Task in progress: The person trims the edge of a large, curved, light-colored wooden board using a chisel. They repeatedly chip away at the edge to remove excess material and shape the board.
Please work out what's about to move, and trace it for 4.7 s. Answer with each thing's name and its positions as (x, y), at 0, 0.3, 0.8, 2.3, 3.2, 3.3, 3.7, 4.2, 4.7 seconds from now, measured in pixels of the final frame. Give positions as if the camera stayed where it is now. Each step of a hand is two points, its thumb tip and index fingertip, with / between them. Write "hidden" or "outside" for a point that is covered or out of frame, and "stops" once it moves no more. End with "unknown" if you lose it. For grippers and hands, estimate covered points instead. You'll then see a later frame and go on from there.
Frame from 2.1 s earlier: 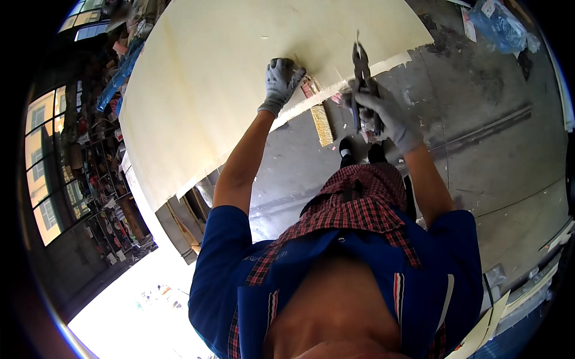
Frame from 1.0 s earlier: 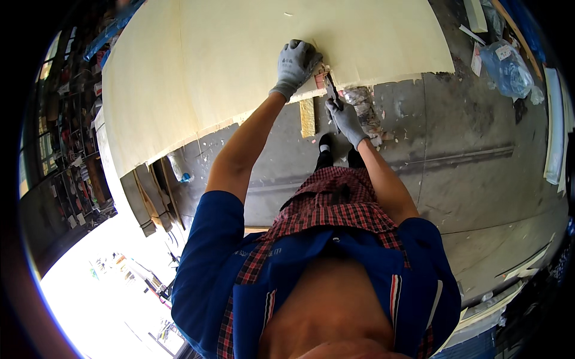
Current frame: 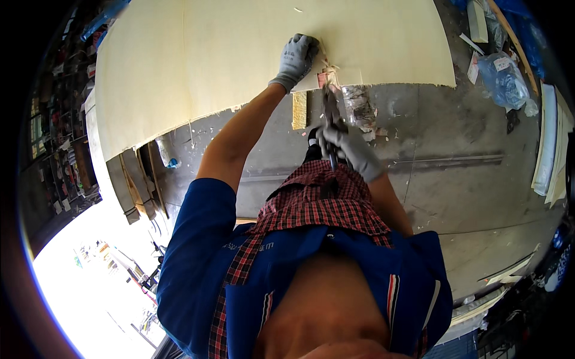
dark metal pliers: (331, 115) (346, 128) (352, 112) (332, 133) (335, 107) (334, 106) (336, 98) (332, 94) (329, 91)
left hand: (316, 47)/(315, 42) (319, 45)/(316, 39) (344, 66)/(337, 46) (319, 59)/(314, 51) (292, 84)/(305, 81) (291, 83)/(304, 80) (316, 92)/(307, 73) (269, 79)/(270, 52) (254, 78)/(257, 54)
right hand: (325, 134)/(321, 139) (340, 142)/(338, 142) (345, 127)/(346, 129) (326, 143)/(324, 140) (327, 121)/(329, 118) (326, 120)/(328, 118) (330, 113)/(332, 110) (329, 109)/(332, 92) (324, 104)/(322, 105)

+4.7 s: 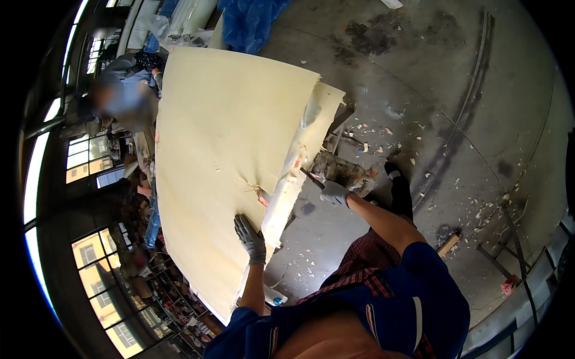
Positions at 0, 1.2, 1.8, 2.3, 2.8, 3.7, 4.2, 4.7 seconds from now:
dark metal pliers: (316, 181) (312, 193) (324, 189) (325, 176) (326, 178) (314, 187) (339, 202) (332, 188)
left hand: (258, 228)/(241, 216) (262, 232)/(238, 221) (271, 221)/(245, 219) (313, 199)/(314, 194) (300, 188)/(303, 179) (304, 189)/(306, 185) (301, 191)/(307, 187) (298, 190)/(304, 186)
right hand: (322, 195)/(324, 194) (318, 204)/(320, 198) (333, 199)/(335, 194) (336, 189)/(335, 184) (331, 191)/(334, 187) (321, 202)/(322, 201) (342, 217)/(345, 213) (336, 202)/(338, 190)

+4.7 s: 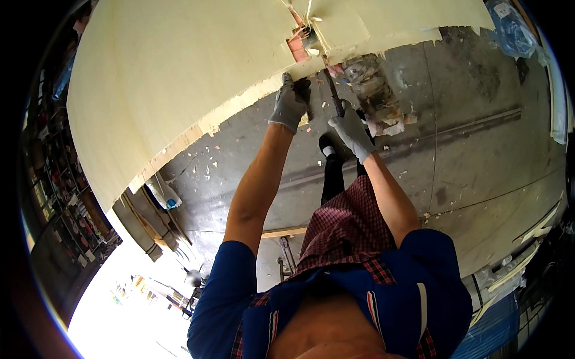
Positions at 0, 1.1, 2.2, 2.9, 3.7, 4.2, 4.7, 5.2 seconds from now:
dark metal pliers: (336, 100) (330, 134) (325, 75) (333, 101) (322, 72) (329, 122) (325, 77) (323, 71)
right hand: (333, 119)/(339, 106) (325, 147)/(319, 145) (316, 81)/(320, 79) (327, 122)/(327, 109) (317, 75)/(320, 71) (323, 134)/(320, 127) (323, 96)/(328, 80) (325, 88)/(317, 92)

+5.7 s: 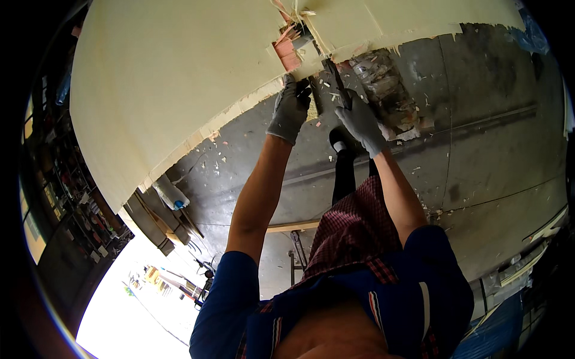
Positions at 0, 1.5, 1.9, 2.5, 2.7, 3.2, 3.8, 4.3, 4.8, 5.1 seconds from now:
dark metal pliers: (341, 89) (331, 65) (332, 74) (330, 75) (329, 71) (349, 113) (362, 119) (338, 85) (336, 71) (329, 41)
left hand: (286, 75)/(300, 78) (290, 72)/(301, 73) (288, 71)/(301, 73) (285, 71)/(300, 77) (285, 71)/(300, 76) (290, 71)/(304, 76) (295, 194)/(291, 185) (226, 87)/(198, 58) (212, 87)/(195, 56) (214, 85)/(196, 53)
right hand: (339, 107)/(344, 98) (331, 82)/(340, 76) (333, 76)/(325, 85) (331, 93)/(338, 83) (326, 82)/(334, 74) (356, 123)/(340, 130) (347, 146)/(348, 143) (332, 107)/(339, 113) (324, 98)/(332, 100) (319, 69)/(334, 85)

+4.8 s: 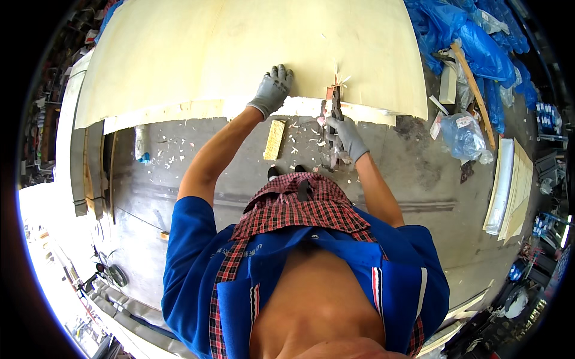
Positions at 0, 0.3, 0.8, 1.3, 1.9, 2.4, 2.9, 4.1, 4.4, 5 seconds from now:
dark metal pliers: (336, 111) (338, 101) (349, 96) (347, 99) (371, 78) (340, 113) (341, 109) (358, 96) (341, 88) (498, 55)
left hand: (279, 88)/(287, 71) (282, 88)/(289, 70) (291, 89)/(292, 75) (290, 89)/(291, 74) (287, 90)/(288, 75) stops
right hand: (327, 118)/(327, 122) (329, 108)/(330, 118) (353, 106)/(356, 114) (347, 109)/(349, 117) (366, 92)/(366, 92) (340, 125)/(334, 127) (333, 121)/(327, 124) (365, 105)/(372, 105) (355, 92)/(353, 90) (511, 53)/(508, 43)

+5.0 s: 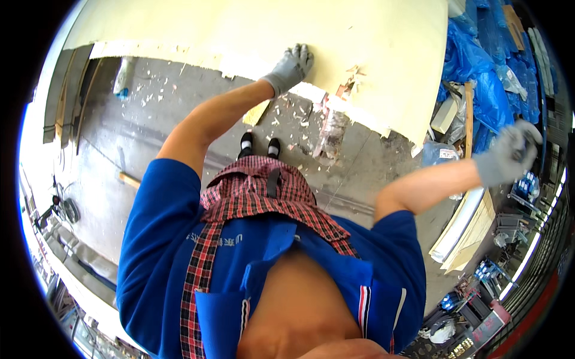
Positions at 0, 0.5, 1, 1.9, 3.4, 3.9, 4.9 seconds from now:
dark metal pliers: (521, 145) (380, 158) (351, 169) (354, 106) (348, 107) (424, 100) (379, 114)
left hand: (299, 66)/(308, 52) (360, 87)/(361, 73) (356, 85)/(359, 69) (283, 89)/(286, 74) (302, 65)/(301, 46) (309, 82)/(306, 42) (301, 85)/(310, 46)
right hand: (533, 152)/(536, 143) (376, 154)/(375, 149) (345, 166)/(341, 159) (344, 119)/(341, 118) (351, 106)/(340, 110) (436, 95)/(429, 76) (373, 112)/(370, 110)

